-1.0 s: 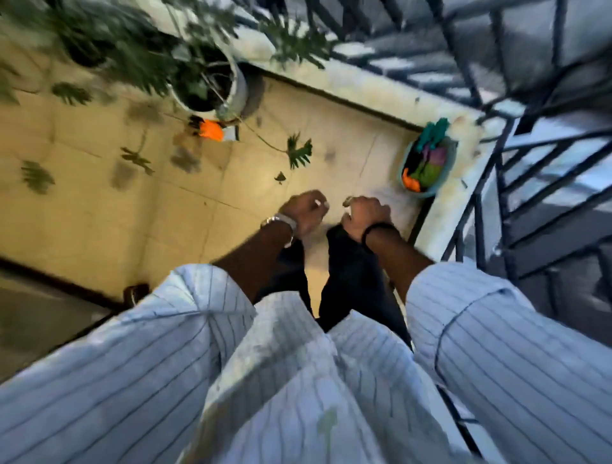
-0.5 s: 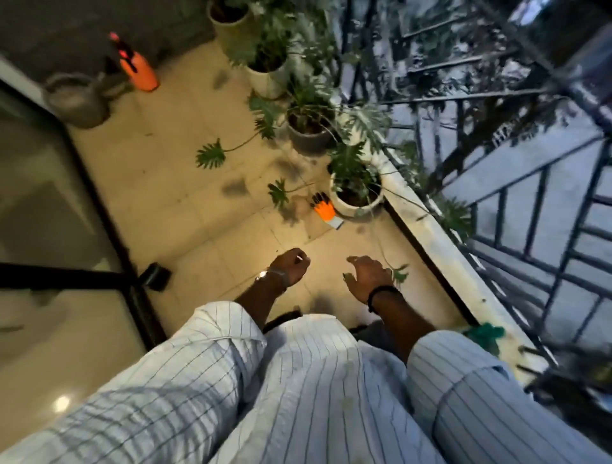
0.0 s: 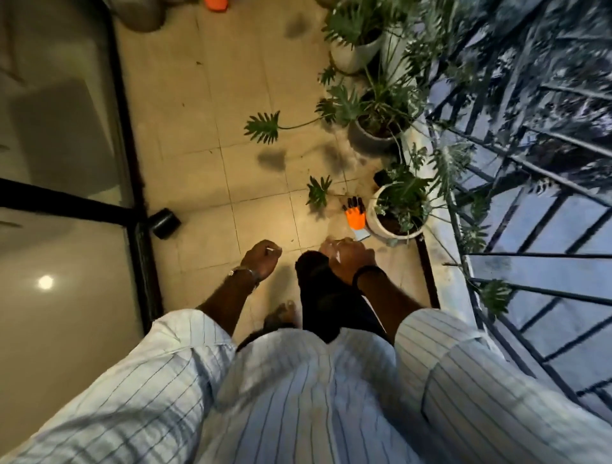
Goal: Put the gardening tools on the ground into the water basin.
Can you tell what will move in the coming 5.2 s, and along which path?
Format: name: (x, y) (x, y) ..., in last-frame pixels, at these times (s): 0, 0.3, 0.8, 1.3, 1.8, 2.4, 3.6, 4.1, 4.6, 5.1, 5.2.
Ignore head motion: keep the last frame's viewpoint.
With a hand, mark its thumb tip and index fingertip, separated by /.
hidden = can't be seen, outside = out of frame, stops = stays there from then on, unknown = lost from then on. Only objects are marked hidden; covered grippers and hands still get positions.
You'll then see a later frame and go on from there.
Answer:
orange and black gardening glove: (356, 218) (356, 218) (354, 217) (353, 217) (327, 203) (295, 160) (253, 192) (249, 218) (261, 214) (259, 202) (258, 198)
left hand: (280, 253)/(279, 257) (292, 215)/(294, 214) (293, 204)/(291, 203) (280, 217)/(278, 218) (301, 216)/(296, 210) (282, 155)/(287, 167) (223, 175)/(231, 167) (211, 198)/(220, 193) (232, 201)/(231, 183) (219, 176)/(234, 172) (213, 160)/(234, 169)
right hand: (332, 256)/(334, 243) (345, 230)/(349, 226) unknown

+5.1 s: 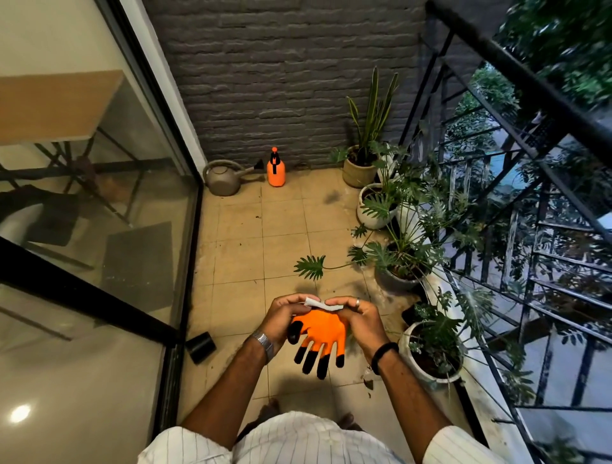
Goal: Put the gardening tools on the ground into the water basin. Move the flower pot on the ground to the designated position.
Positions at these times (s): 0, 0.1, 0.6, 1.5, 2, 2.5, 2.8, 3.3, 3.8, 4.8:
orange and black gardening glove: (320, 329) (321, 325) (325, 327) (341, 349) (406, 436) outside outside outside outside hidden
left hand: (308, 306)/(319, 304) (307, 294)/(319, 301) (319, 311)/(320, 302) (335, 323)/(339, 321) (410, 404)/(406, 411) outside outside outside outside (250, 393)/(235, 387)
right hand: (339, 309)/(328, 306) (341, 302)/(329, 303) (333, 311)/(332, 302) (361, 332)/(348, 330) (420, 435)/(425, 420) outside outside outside outside (310, 346)/(304, 330)

